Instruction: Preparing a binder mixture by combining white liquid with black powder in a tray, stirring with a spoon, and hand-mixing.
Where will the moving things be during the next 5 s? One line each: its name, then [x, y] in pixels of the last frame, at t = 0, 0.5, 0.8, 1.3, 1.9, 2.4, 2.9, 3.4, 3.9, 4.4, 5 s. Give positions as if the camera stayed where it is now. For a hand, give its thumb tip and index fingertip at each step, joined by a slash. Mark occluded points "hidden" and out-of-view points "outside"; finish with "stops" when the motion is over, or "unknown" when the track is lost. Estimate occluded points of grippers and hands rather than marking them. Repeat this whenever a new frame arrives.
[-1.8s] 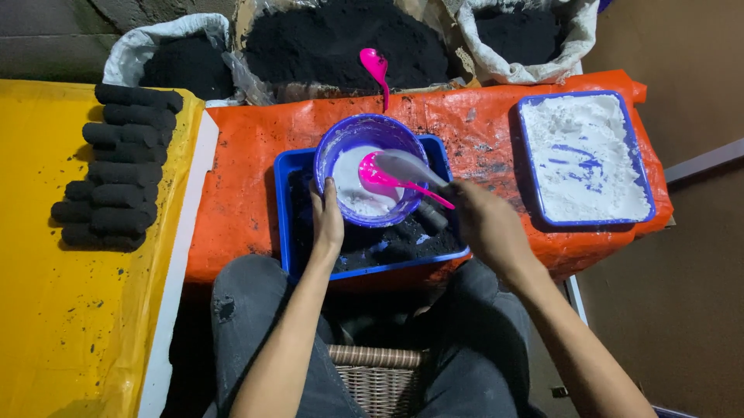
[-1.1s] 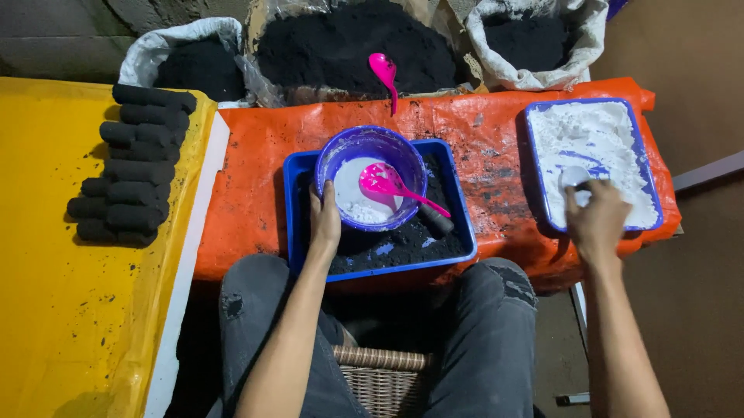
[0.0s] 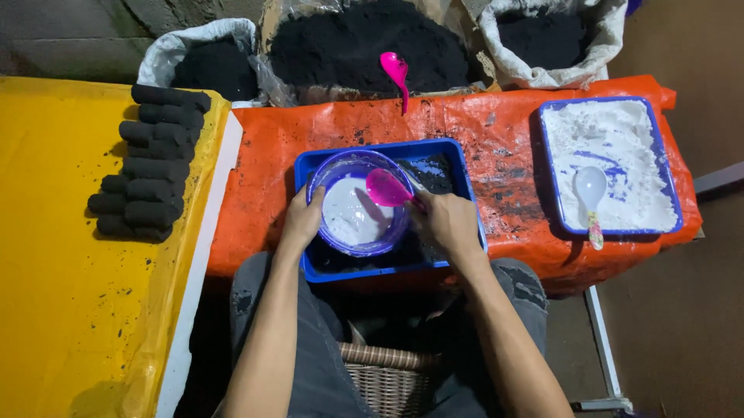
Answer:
purple plastic bowl: [360, 203] [365, 197] [363, 183] [364, 165] [364, 170] [356, 169] [365, 180] stops
pink plastic spoon: [400, 194] [370, 217] [396, 181] [381, 168] [376, 168] [390, 169] [383, 196] [385, 191] [378, 192] [371, 194] [338, 182]
left hand: [325, 188]/[323, 180] [329, 182]/[324, 177] [325, 182]/[318, 175] [328, 180]/[317, 174] [327, 183]/[319, 181] [317, 170]/[311, 163] [325, 182]/[320, 175] [325, 181]/[322, 176] stops
right hand: [413, 213]/[421, 205] [394, 229]/[394, 225] [423, 201]/[422, 190] [415, 191]/[413, 175] [411, 193]/[410, 180] [419, 191]/[418, 180] [403, 216]/[407, 217] [402, 209]/[400, 207] [395, 211]/[392, 205] [381, 215]/[383, 209] [389, 212]/[378, 199]

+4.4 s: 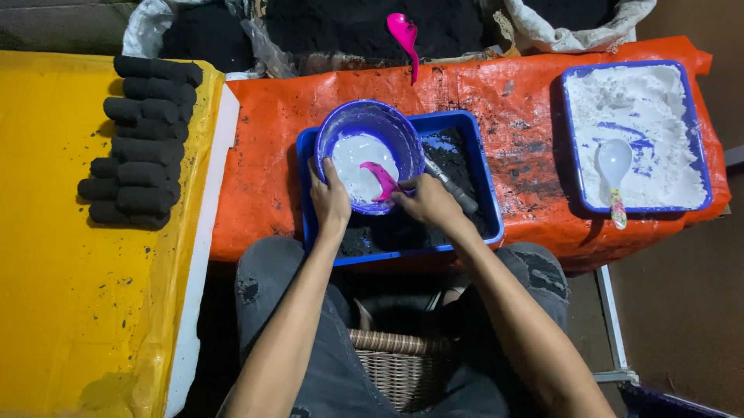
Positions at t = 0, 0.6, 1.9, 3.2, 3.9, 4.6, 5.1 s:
pink plastic spoon: [389, 185] [377, 181] [398, 146] [411, 143] [408, 180] [367, 181] [382, 159]
left hand: [325, 161]/[320, 158] [325, 159]/[323, 156] [333, 165]/[322, 156] [340, 163]/[330, 151] [337, 168]/[328, 156] [331, 171]/[326, 164] [341, 159]/[332, 154]
right hand: [392, 198]/[393, 191] [402, 196]/[389, 181] [407, 161]/[407, 148] [431, 159]/[423, 146] [415, 188]/[412, 178] [371, 193]/[367, 190] [392, 174]/[384, 158]

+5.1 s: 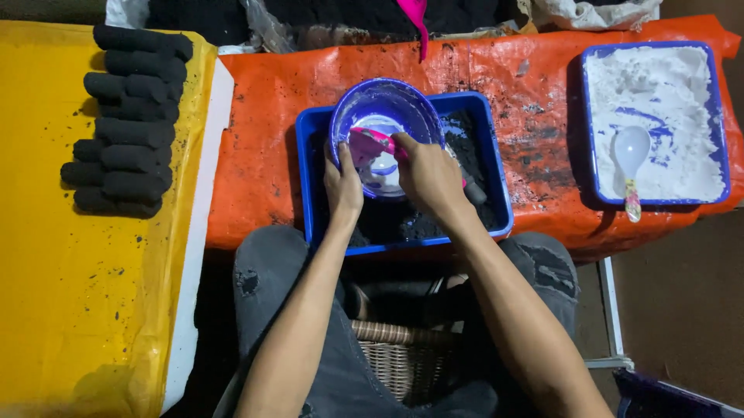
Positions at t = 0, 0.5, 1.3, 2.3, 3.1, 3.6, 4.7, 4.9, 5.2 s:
pink plastic spoon: [388, 144] [406, 123] [385, 137] [418, 133] [402, 134] [395, 134] [412, 138] [410, 131] [410, 156]
left hand: [344, 143]/[334, 137] [339, 141]/[330, 137] [343, 144]/[331, 142] [346, 146]/[334, 137] [351, 150]/[348, 135] [352, 150]/[350, 135] [345, 147]/[328, 133] [349, 155]/[333, 141] [345, 155]/[329, 145]
right hand: [399, 160]/[391, 142] [423, 144]/[411, 116] [401, 154]/[398, 139] [439, 147]/[434, 135] [411, 146]/[411, 148] [405, 147]/[403, 148] [430, 145]/[432, 135] [433, 148]/[432, 132] [426, 165]/[422, 157]

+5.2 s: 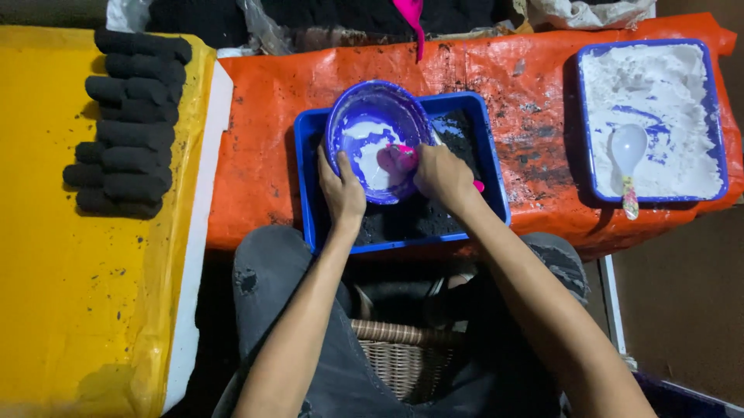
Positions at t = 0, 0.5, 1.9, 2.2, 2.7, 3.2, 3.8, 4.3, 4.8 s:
pink plastic spoon: [407, 157] [389, 177] [387, 159] [395, 142] [399, 140] [407, 130] [403, 146] [392, 172] [385, 159]
right hand: [423, 165]/[419, 158] [404, 184]/[403, 182] [398, 164]/[387, 147] [397, 151]/[394, 135] [391, 154]/[402, 156] [406, 140]/[417, 131] [418, 146]/[416, 146] [404, 177]/[402, 180] [389, 171]/[390, 177]

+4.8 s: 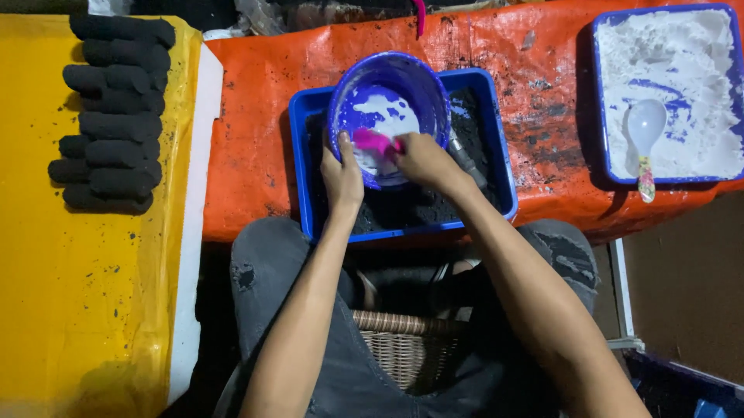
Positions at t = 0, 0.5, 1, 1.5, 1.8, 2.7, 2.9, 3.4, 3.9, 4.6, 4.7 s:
pink plastic spoon: [386, 145] [394, 143] [391, 149] [397, 138] [404, 124] [421, 104] [419, 108] [415, 117] [410, 120] [409, 148] [404, 149]
right hand: [391, 158]/[392, 165] [397, 162]/[403, 165] [386, 165]/[397, 173] [389, 157]/[398, 160] [395, 149]/[407, 149] [402, 124]/[413, 132] [401, 134]/[413, 136] [401, 148]/[406, 142] [400, 147]/[408, 139] [425, 155]/[420, 153] [416, 159]/[414, 158]

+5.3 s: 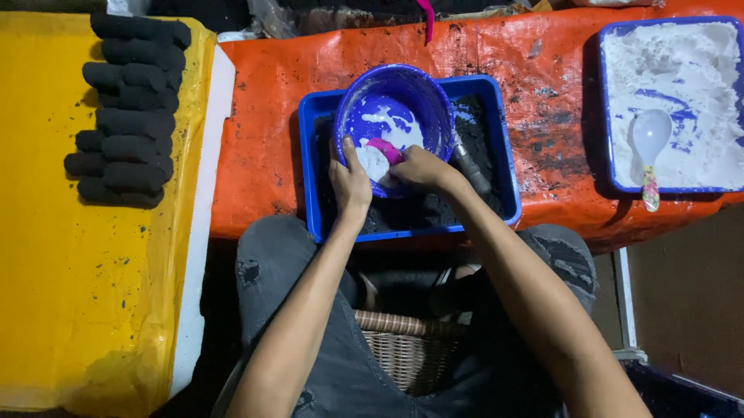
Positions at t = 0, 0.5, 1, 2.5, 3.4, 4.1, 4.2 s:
purple plastic bowl: [394, 130] [388, 124] [387, 125] [376, 117] [361, 106] [394, 110] [393, 109]
pink plastic spoon: [391, 153] [406, 115] [425, 118] [427, 114] [462, 88] [429, 109] [429, 110]
left hand: [347, 139]/[348, 135] [342, 136]/[342, 132] [343, 131]/[340, 128] [335, 125]/[332, 123] [319, 127]/[301, 109] [348, 136]/[334, 104] [349, 135]/[335, 105]
right hand: [395, 171]/[395, 174] [415, 126]/[410, 109] [418, 130]/[429, 134] [430, 126]/[420, 97] [462, 96]/[451, 81] [437, 125]/[437, 96] [438, 126]/[436, 96]

